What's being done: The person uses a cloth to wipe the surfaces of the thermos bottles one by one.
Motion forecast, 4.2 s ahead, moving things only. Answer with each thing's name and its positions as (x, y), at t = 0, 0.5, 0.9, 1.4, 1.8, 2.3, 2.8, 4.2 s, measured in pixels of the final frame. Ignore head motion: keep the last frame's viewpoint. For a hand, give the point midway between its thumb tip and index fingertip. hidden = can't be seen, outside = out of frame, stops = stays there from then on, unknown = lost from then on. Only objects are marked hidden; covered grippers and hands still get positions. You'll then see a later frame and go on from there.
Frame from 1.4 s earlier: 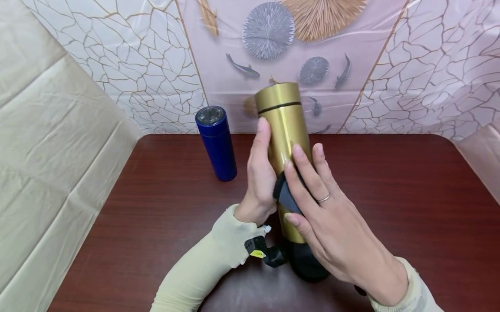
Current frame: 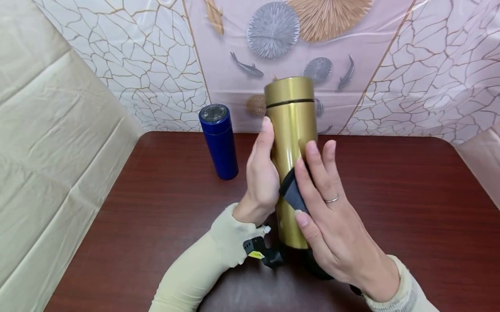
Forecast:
gold thermos bottle: (294, 163) (266, 141) (307, 172) (354, 228) (344, 218) (322, 194) (272, 151) (255, 133)
dark gray and yellow cloth: (295, 198) (280, 206) (307, 190) (395, 157) (382, 158) (344, 142) (280, 171) (271, 195)
left hand: (284, 119) (253, 108) (295, 130) (354, 180) (345, 176) (320, 148) (256, 110) (240, 94)
right hand: (302, 188) (287, 198) (317, 181) (403, 140) (395, 140) (347, 164) (290, 203) (291, 203)

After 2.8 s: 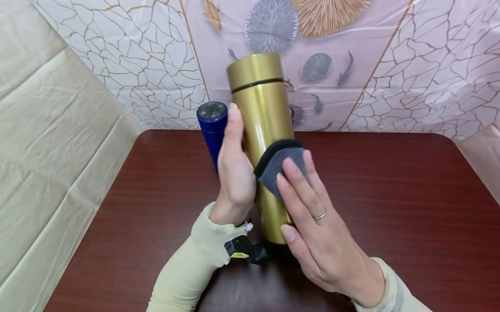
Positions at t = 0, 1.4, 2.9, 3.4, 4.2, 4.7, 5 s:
gold thermos bottle: (270, 149) (253, 130) (327, 194) (273, 150) (323, 189) (349, 219) (360, 214)
dark gray and yellow cloth: (277, 169) (269, 193) (348, 159) (278, 204) (334, 168) (392, 146) (414, 143)
left hand: (254, 107) (238, 91) (330, 150) (264, 114) (317, 144) (346, 172) (357, 166)
right hand: (288, 201) (288, 202) (350, 149) (285, 202) (343, 159) (399, 129) (419, 127)

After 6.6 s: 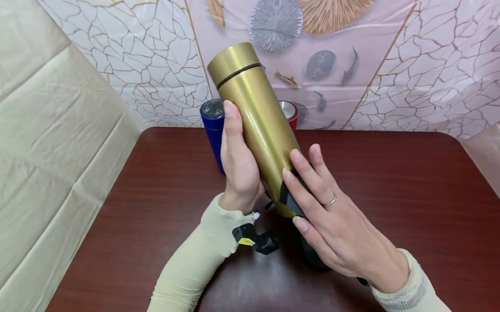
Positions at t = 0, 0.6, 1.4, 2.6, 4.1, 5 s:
gold thermos bottle: (264, 130) (336, 184) (309, 160) (352, 205) (347, 208) (289, 145)
dark gray and yellow cloth: (291, 200) (352, 167) (316, 182) (387, 146) (378, 157) (292, 195)
left hand: (246, 101) (333, 143) (304, 121) (358, 162) (346, 157) (269, 105)
right hand: (295, 195) (362, 147) (323, 166) (399, 125) (388, 135) (296, 184)

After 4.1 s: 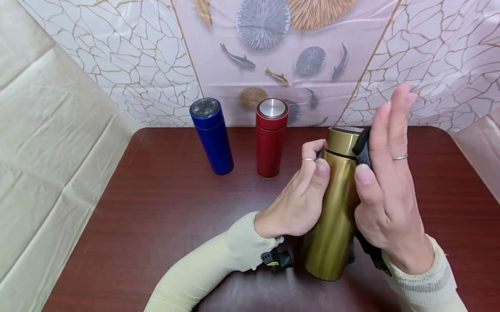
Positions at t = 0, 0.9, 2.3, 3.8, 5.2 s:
gold thermos bottle: (336, 204) (278, 143) (350, 214) (284, 143) (312, 166)
dark gray and yellow cloth: (363, 153) (281, 193) (373, 226) (308, 181) (308, 182)
left hand: (334, 153) (257, 103) (359, 169) (276, 104) (311, 126)
right hand: (372, 130) (284, 182) (406, 122) (313, 165) (319, 171)

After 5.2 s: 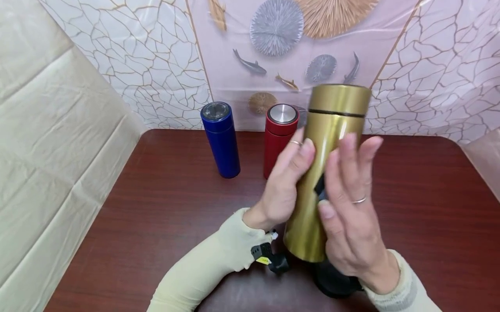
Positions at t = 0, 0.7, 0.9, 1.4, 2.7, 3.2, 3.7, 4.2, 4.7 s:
gold thermos bottle: (323, 173) (356, 218) (330, 185) (277, 143) (347, 216) (334, 180) (304, 155) (295, 149) (277, 137)
dark gray and yellow cloth: (322, 190) (403, 158) (343, 183) (280, 219) (389, 152) (347, 253) (354, 202) (322, 200) (284, 198)
left hand: (323, 133) (362, 170) (332, 142) (269, 110) (354, 169) (333, 139) (301, 119) (279, 112) (270, 110)
right hand: (333, 178) (410, 142) (353, 173) (288, 207) (397, 133) (376, 140) (388, 156) unknown

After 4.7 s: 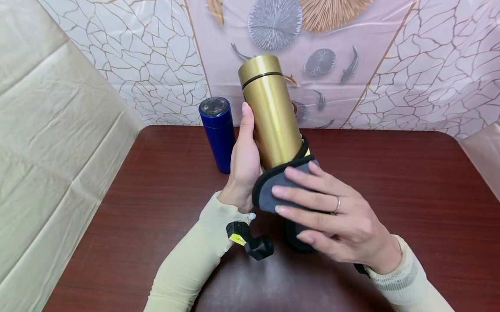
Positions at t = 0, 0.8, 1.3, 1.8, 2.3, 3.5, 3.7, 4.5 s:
gold thermos bottle: (276, 132) (329, 179) (349, 212) (321, 179) (299, 159) (343, 207) (342, 204) (296, 146)
dark gray and yellow cloth: (283, 192) (322, 165) (373, 146) (319, 169) (297, 209) (364, 136) (372, 141) (298, 203)
left hand: (268, 104) (327, 138) (351, 170) (319, 139) (295, 129) (344, 167) (344, 164) (293, 121)
right hand: (296, 221) (330, 157) (380, 130) (323, 176) (294, 235) (374, 131) (369, 134) (287, 236)

